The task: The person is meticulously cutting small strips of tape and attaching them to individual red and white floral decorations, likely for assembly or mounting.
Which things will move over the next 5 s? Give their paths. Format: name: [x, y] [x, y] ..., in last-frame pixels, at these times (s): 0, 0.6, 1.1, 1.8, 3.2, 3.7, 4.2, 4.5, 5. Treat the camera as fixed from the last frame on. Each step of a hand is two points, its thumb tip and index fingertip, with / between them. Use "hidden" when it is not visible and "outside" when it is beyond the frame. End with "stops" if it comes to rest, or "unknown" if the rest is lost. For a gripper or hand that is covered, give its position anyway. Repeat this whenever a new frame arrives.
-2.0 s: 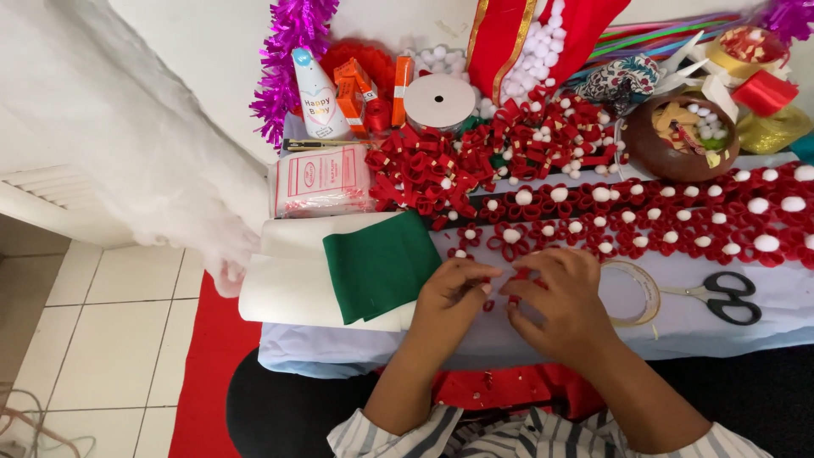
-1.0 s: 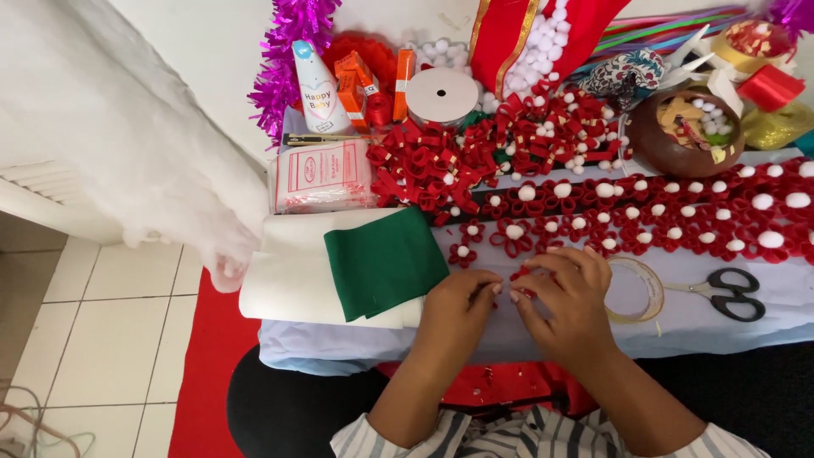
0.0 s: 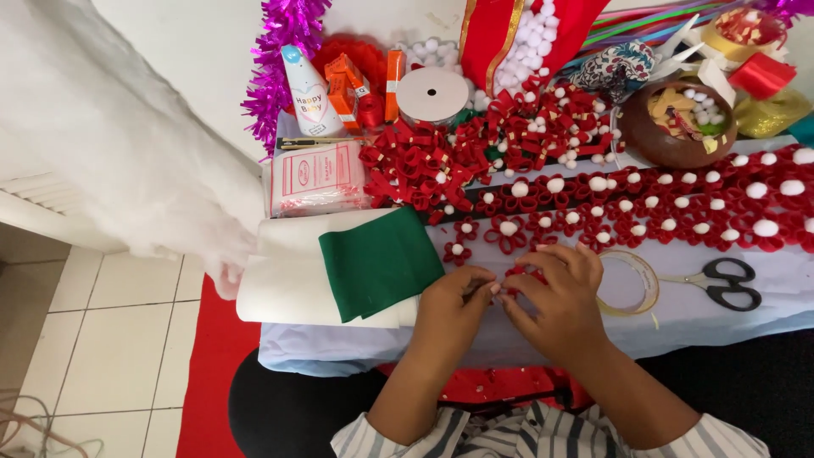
small red ribbon flower, partly assembled: [486, 300] [486, 300] [489, 299] [489, 299] [503, 297] stops
left hand: [493, 284]/[494, 279] [477, 290]/[484, 275] [481, 311]/[491, 267] [485, 310]/[493, 269] unknown
right hand: [498, 289]/[508, 286] [500, 291]/[508, 289] [505, 308]/[508, 300] [504, 307]/[507, 299] [521, 322]/[525, 311] [550, 323]/[556, 316] [641, 270]/[653, 262] [670, 295]/[675, 290] [580, 324]/[578, 315]

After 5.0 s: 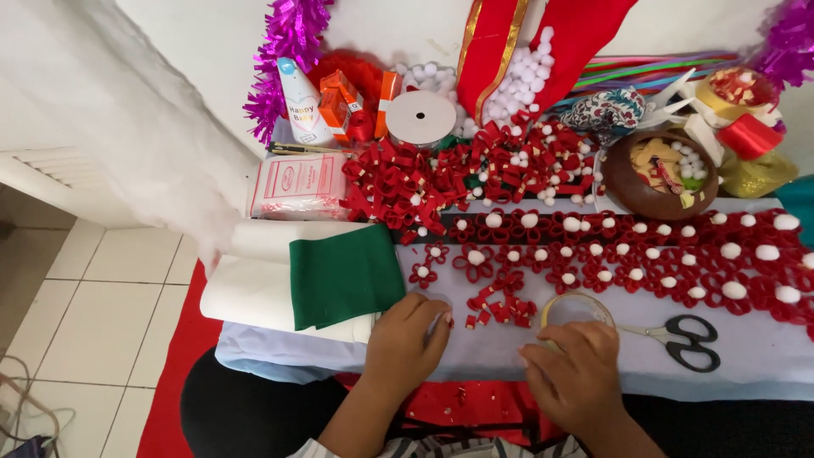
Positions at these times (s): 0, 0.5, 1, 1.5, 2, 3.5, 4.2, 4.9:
left hand: [444, 322]/[447, 309] [436, 321]/[441, 308] [433, 324]/[437, 310] [433, 312]/[438, 309] [435, 319]/[437, 307] [434, 341]/[452, 300] stops
right hand: [529, 358]/[527, 349] [469, 320]/[465, 305] [469, 326]/[469, 315] [463, 326]/[474, 315] [463, 328]/[468, 315] [472, 328]/[468, 304] [467, 334]/[466, 311] [462, 323]/[465, 315]

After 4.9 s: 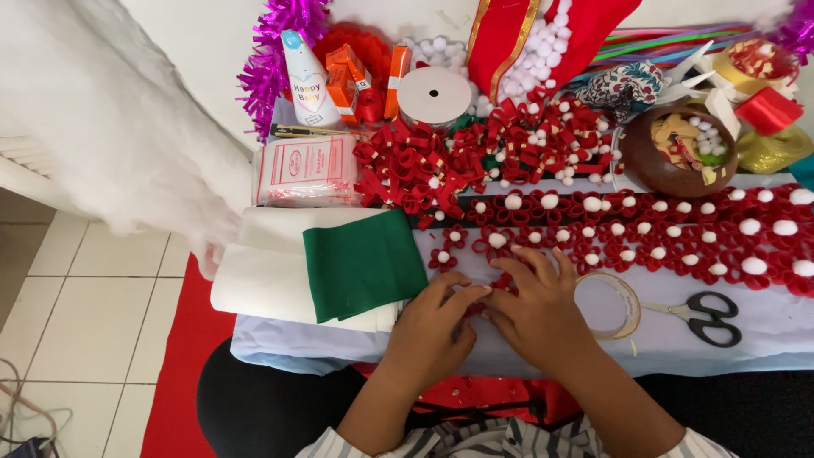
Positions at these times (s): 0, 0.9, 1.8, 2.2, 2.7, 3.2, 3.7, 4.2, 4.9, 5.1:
red ribbon loop: hidden [507, 300] [534, 340] [575, 352] [577, 348] [567, 353] [552, 349] [528, 339] [493, 326] [488, 325]
left hand: [463, 328]/[484, 291] [473, 331]/[486, 301] [524, 348]/[522, 334] [565, 365]/[564, 353] [568, 360]/[572, 346] [551, 350]/[555, 345] [541, 346]/[543, 343] [521, 342]/[524, 340] [459, 316]/[457, 308] [457, 316]/[455, 306]
right hand: [490, 308]/[493, 300] [513, 304]/[512, 295] [537, 346]/[542, 334] [587, 363]/[585, 347] [585, 358]/[590, 346] [575, 359]/[579, 346] [561, 358]/[561, 353] [536, 348]/[537, 341] [503, 334]/[497, 326] [497, 332]/[492, 323]

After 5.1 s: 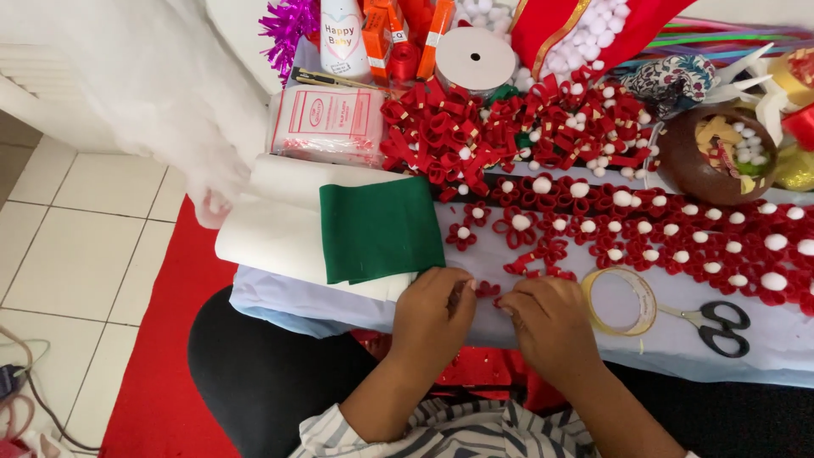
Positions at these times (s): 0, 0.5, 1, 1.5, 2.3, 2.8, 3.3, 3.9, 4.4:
red ribbon loop: hidden hidden hidden hidden hidden [526, 277] [527, 276] [515, 311] [516, 311]
left hand: [470, 290]/[470, 279] [470, 291]/[469, 281] [468, 295]/[475, 277] [473, 296]/[480, 282] [474, 297]/[483, 281] [476, 297]/[484, 283] [477, 296]/[486, 282] [511, 322]/[514, 305] [509, 319]/[510, 311]
right hand: [506, 310]/[502, 301] [499, 309]/[500, 302] [498, 314]/[506, 294] [497, 313]/[503, 292] [542, 284]/[542, 268] [520, 277]/[530, 264] [520, 276]/[531, 268] [524, 324]/[527, 315] [522, 325]/[530, 305]

